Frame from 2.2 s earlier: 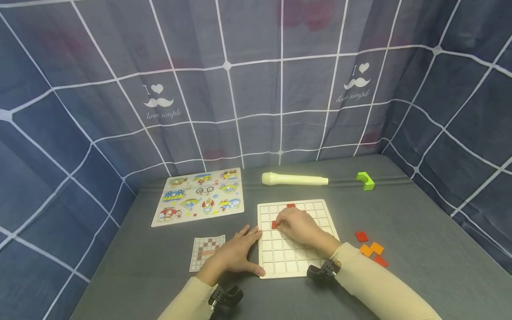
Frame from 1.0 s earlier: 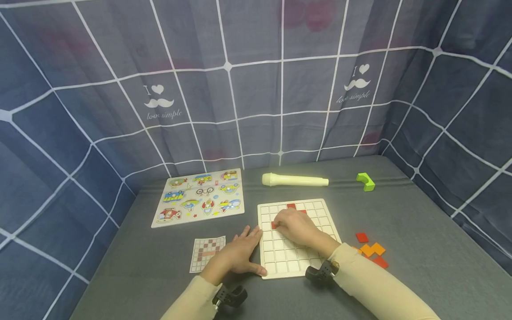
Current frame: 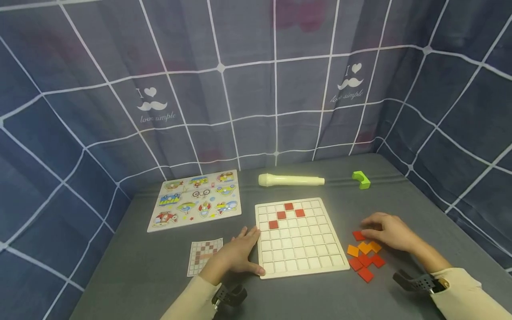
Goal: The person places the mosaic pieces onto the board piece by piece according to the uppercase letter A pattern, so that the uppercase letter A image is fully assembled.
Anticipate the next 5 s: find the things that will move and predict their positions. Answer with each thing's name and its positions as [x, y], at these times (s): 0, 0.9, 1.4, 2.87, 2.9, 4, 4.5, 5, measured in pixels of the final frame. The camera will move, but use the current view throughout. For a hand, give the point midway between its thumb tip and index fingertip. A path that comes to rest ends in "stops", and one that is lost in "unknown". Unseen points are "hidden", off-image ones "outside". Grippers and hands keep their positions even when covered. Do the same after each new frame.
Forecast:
red square mosaic tile: [359, 236] [359, 236] [359, 233] [357, 230] [356, 229] [317, 226] [294, 230] [278, 233]
right hand: [361, 231] [359, 237] [358, 236] [361, 235] [360, 234] [318, 231] [296, 235] [280, 236]

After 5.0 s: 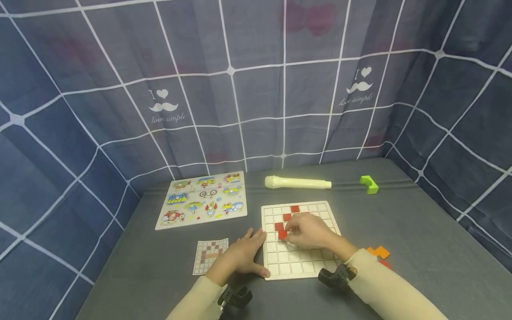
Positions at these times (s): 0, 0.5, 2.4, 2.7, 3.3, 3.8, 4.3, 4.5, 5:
right hand: [285, 238] [283, 239] [283, 238] [283, 238] [282, 238] [304, 231] [366, 234] [380, 242] [385, 271]

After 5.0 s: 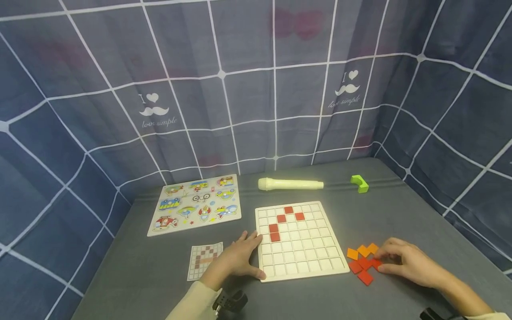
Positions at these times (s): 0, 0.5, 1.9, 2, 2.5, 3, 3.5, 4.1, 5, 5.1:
red square mosaic tile: [377, 263] [377, 265] [367, 253] [362, 252] [334, 247] [317, 246] [299, 246] [290, 246] [278, 247] [278, 247]
right hand: [377, 267] [376, 272] [369, 260] [363, 258] [336, 254] [319, 252] [300, 252] [291, 252] [279, 252] [279, 251]

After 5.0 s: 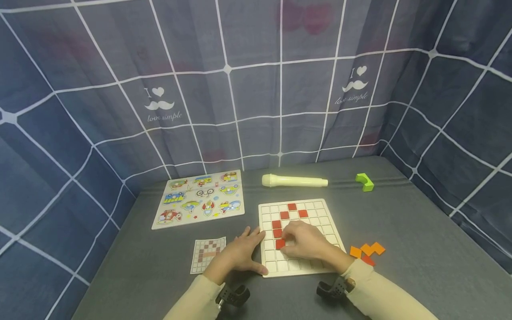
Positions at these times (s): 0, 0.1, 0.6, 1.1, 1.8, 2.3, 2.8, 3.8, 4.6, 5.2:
red square mosaic tile: [369, 260] [369, 260] [369, 260] [369, 260] [369, 260] [369, 260] [369, 260] [369, 260] [369, 263] [390, 268]
right hand: [282, 248] [282, 248] [281, 248] [281, 247] [281, 247] [281, 247] [281, 247] [376, 255] [369, 277] [390, 275]

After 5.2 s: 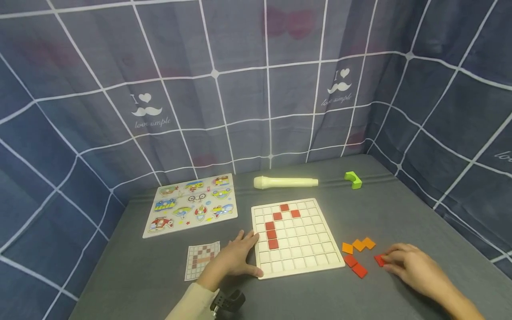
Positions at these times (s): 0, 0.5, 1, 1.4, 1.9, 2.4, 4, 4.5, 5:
red square mosaic tile: [381, 260] [380, 256] [335, 228] [316, 219] [310, 219] stops
right hand: [381, 268] [379, 261] [336, 233] [316, 224] [311, 223] stops

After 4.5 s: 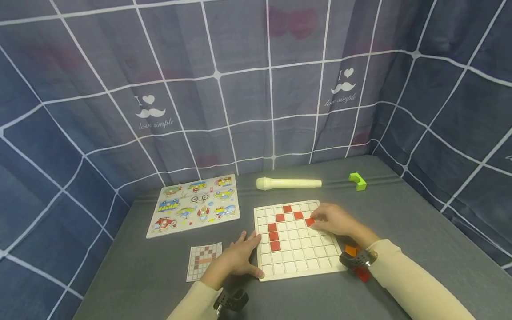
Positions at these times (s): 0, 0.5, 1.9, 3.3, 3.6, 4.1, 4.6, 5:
red square mosaic tile: [363, 276] [363, 276] [363, 276] [368, 279] [368, 280] [369, 279] [363, 262] [347, 251]
right hand: [311, 224] [311, 224] [358, 255] [373, 287] [374, 287] [375, 285] [367, 268] [351, 258]

